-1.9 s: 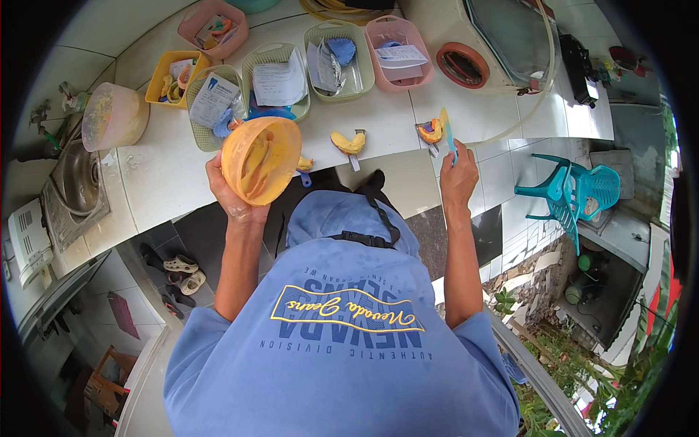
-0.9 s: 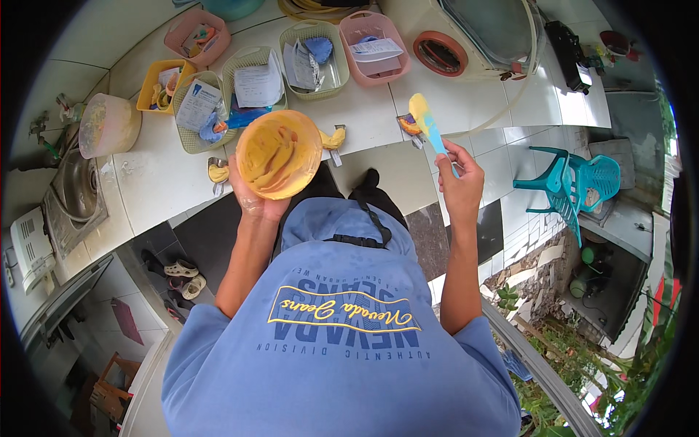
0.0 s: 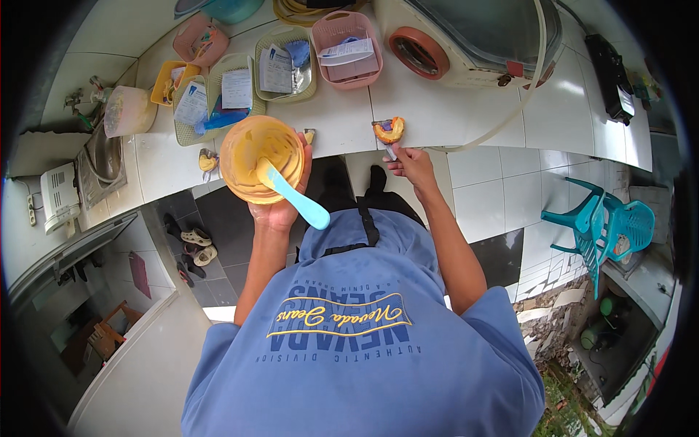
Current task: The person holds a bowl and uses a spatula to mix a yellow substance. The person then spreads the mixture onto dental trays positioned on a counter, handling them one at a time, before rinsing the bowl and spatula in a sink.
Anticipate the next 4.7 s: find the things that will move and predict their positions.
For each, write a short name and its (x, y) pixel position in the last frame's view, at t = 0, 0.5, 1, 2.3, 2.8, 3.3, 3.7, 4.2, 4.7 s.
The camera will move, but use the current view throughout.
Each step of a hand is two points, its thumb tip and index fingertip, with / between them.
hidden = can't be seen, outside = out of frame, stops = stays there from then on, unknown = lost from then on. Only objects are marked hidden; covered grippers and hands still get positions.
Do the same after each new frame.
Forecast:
orange mixing bowl: (262, 160) hidden hidden (323, 147) (309, 155) (289, 148) (313, 144) (268, 195) (255, 229)
light blue spatula: (289, 192) hidden hidden (340, 154) (343, 189) (334, 178) (381, 145) (416, 142) (419, 136)
right hand: (394, 145)/(390, 152) (394, 151)/(390, 156) (396, 149)/(390, 154) (404, 155)/(361, 139) (372, 194)/(348, 178) (366, 197)/(351, 180) (416, 154)/(401, 140) (437, 151)/(429, 144) (436, 143)/(431, 132)

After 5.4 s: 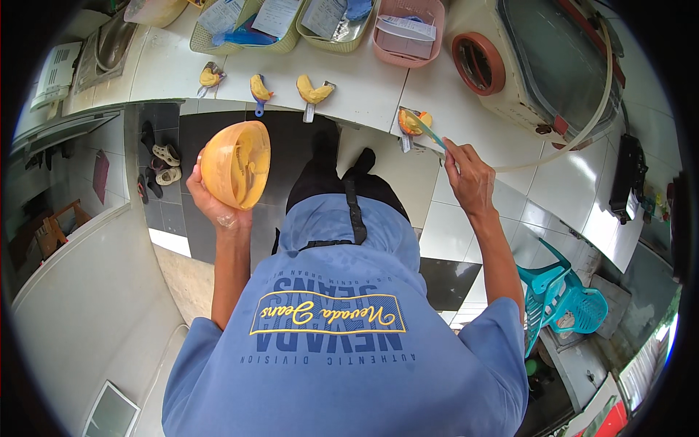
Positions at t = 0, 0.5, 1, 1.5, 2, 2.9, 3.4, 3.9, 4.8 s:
orange mixing bowl: (236, 164) (238, 169) (255, 163) (310, 93) (331, 112) (269, 132) (266, 134) stops
light blue spatula: (430, 133) (426, 129) (440, 129) (372, 160) (378, 168) (424, 137) (434, 141) (434, 139) (430, 129)
left hand: (195, 165)/(209, 143) (198, 170)/(213, 149) (215, 157)/(236, 136) (266, 86)/(303, 63) (269, 88)/(312, 63) (218, 125)/(244, 100) unknown
right hand: (450, 152)/(446, 137) (444, 148)/(441, 132) (453, 146)/(453, 133) (392, 184)/(383, 163) (414, 163)/(406, 154) (440, 160)/(439, 143) (450, 158)/(450, 144) (451, 155)/(449, 142) (440, 147)/(439, 133)

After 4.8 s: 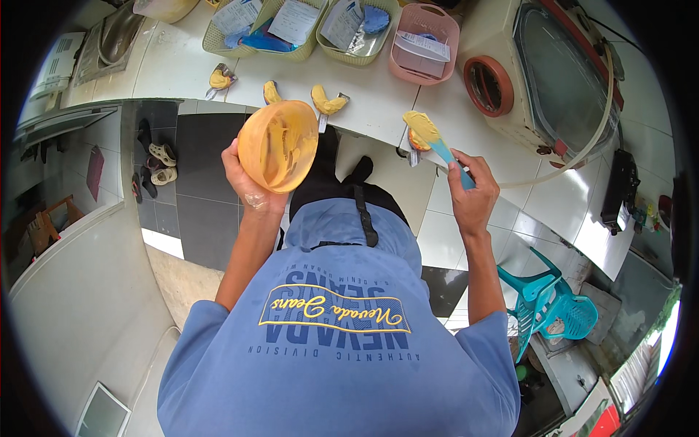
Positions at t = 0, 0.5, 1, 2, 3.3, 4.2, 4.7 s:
orange mixing bowl: (278, 146) (335, 125) (309, 132) (303, 138) (367, 85) (303, 65) (289, 73)
light blue spatula: (439, 146) (360, 156) (335, 167) (324, 174) (417, 71) (320, 88) (298, 122)
left hand: (235, 138)/(259, 114) (307, 108)/(347, 95) (287, 112)/(327, 99) (283, 120)/(329, 111) (319, 41)/(376, 48) (252, 30)/(307, 14) (237, 41)/(286, 15)
right hand: (448, 164)/(448, 151) (392, 185)/(389, 162) (412, 151)/(403, 155) (408, 153)/(399, 154) (473, 129)/(466, 99) (384, 143)/(352, 96) (312, 137)/(307, 125)

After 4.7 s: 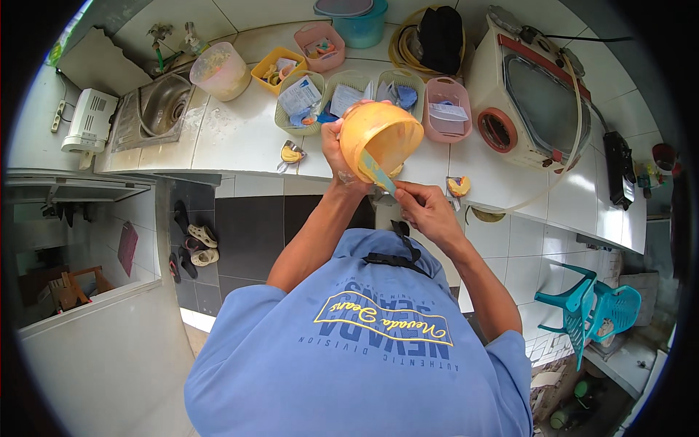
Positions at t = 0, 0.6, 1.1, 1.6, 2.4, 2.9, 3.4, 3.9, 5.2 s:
orange mixing bowl: (380, 141) (341, 128) (360, 130) (391, 151) (342, 175) (333, 182) (328, 189) (316, 196) (306, 213)
light blue spatula: (383, 179) (374, 161) (412, 198) (430, 189) (466, 200) (475, 200) (473, 202) (467, 196) (469, 188)
left hand: (339, 115)/(371, 99) (304, 122)/(332, 100) (318, 117)/(347, 93) (351, 123)/(380, 107) (307, 164)/(318, 145) (298, 173)/(310, 151) (292, 182)/(303, 163) (281, 192)/(292, 170) (274, 215)/(283, 191)
right hand: (398, 188)/(388, 182) (401, 200)/(399, 170) (435, 212)/(427, 199) (448, 195)/(442, 187) (476, 216)/(477, 204) (486, 212)/(485, 200) (487, 217)/(484, 203) (483, 211)/(478, 198) (485, 200)/(479, 188)

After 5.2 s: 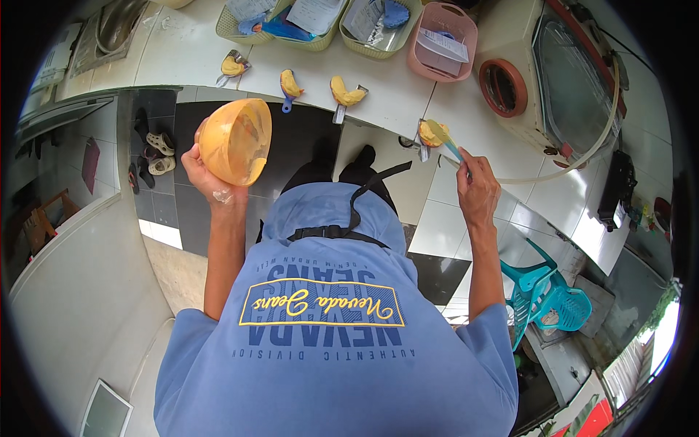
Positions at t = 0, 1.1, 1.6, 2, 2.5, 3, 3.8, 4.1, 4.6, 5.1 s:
orange mixing bowl: (236, 141) (244, 136) (290, 124) (318, 96) (317, 54) (313, 56) (135, 111) (104, 137) (115, 72) (136, 33)
light blue spatula: (449, 143) hidden (474, 160) (392, 94) (362, 50) (352, 89) (148, 116) (116, 134) (124, 71) (147, 35)
left hand: (197, 144)/(212, 114) (206, 129)/(231, 105) (240, 108)/(277, 89) (257, 61)/(313, 47) (258, 41)/(320, 8) (249, 22)/outside (119, 112)/(130, 93) (94, 137)/(102, 118) (105, 79)/(110, 64) (123, 34)/(138, 19)

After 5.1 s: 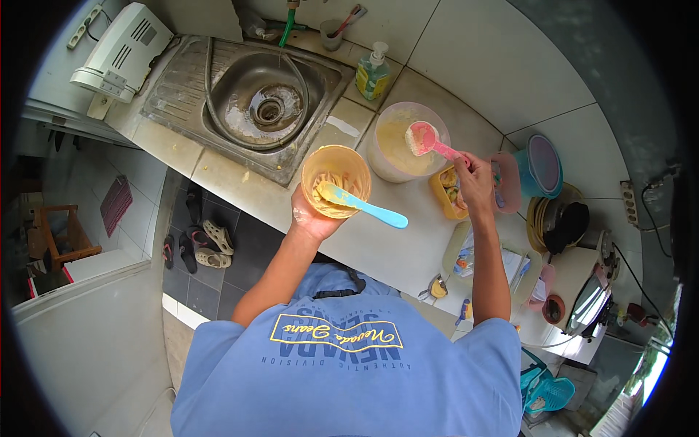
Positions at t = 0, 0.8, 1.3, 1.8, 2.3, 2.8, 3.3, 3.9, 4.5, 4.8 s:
orange mixing bowl: (335, 181) (334, 139) (293, 115) (281, 97) (290, 83) (274, 97) (255, 104) (265, 130) (256, 98) (259, 105)
light blue spatula: (359, 204) (352, 168) (289, 117) (279, 91) (290, 60) (274, 80) (257, 123) (239, 105) (251, 102) (258, 107)
pink measuring scoop: (430, 141) (423, 134) (382, 142) stops
left hand: (312, 166)/(337, 159) (315, 120)/(341, 116) (275, 107)/(294, 98) (264, 92)/(283, 83) (272, 78)/(291, 70) (252, 89)/(273, 81) (228, 92)/(252, 81) (245, 93)/(274, 102) (231, 80)/(259, 76) (236, 77)/(266, 75)
right hand: (455, 151)/(452, 152) (415, 166)/(422, 152) (301, 120)/(310, 116) (296, 90)/(297, 93) (309, 66)/(302, 57) (294, 90)/(286, 80) (274, 123)/(271, 115) (260, 101)/(261, 94) (282, 109)/(267, 94) (289, 113)/(276, 97)

